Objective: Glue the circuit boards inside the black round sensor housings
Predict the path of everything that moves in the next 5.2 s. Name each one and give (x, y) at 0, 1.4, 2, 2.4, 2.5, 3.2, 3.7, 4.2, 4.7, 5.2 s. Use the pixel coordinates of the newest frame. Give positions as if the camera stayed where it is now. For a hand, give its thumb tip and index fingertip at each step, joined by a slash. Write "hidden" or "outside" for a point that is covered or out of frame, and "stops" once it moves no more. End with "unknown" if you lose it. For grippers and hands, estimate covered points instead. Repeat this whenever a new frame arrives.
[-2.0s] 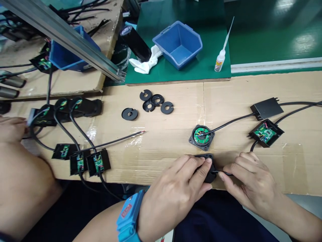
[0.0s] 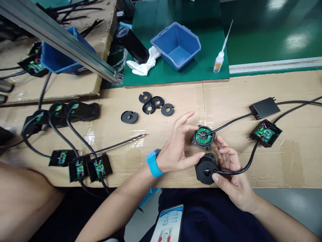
black notched round cover: (168, 110) (168, 110) (166, 112) (198, 131) (201, 132) (202, 136) (204, 135) (200, 134) (203, 138) (204, 141)
left hand: (203, 154)/(199, 132) (196, 139)/(191, 122) (171, 117)/(167, 115) (201, 143)/(202, 123) (205, 145)/(207, 125) (207, 148)/(209, 131) (201, 146)/(208, 134) (200, 141)/(208, 134) (193, 137)/(208, 136) (192, 137)/(207, 136)
right hand: (214, 172)/(218, 155) (214, 174)/(219, 140) (213, 175)/(219, 140) (212, 172)/(217, 136) (212, 171)/(217, 137) (217, 182)/(218, 145) (212, 174)/(207, 148) (202, 180)/(204, 149) (219, 161)/(206, 149) (214, 152)/(215, 151)

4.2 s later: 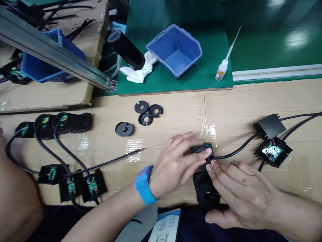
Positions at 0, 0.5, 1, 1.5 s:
black sensor housing with green circuit board and cable: (203, 155) (206, 160) stops
black notched round cover: (202, 154) (206, 160) stops
left hand: (202, 161)/(211, 152) (195, 155)/(211, 155) (193, 155)/(210, 154) (208, 203)/(211, 203)
right hand: (206, 213)/(207, 171) (224, 188)/(209, 170) (219, 177)/(218, 169) (222, 178)/(215, 167)

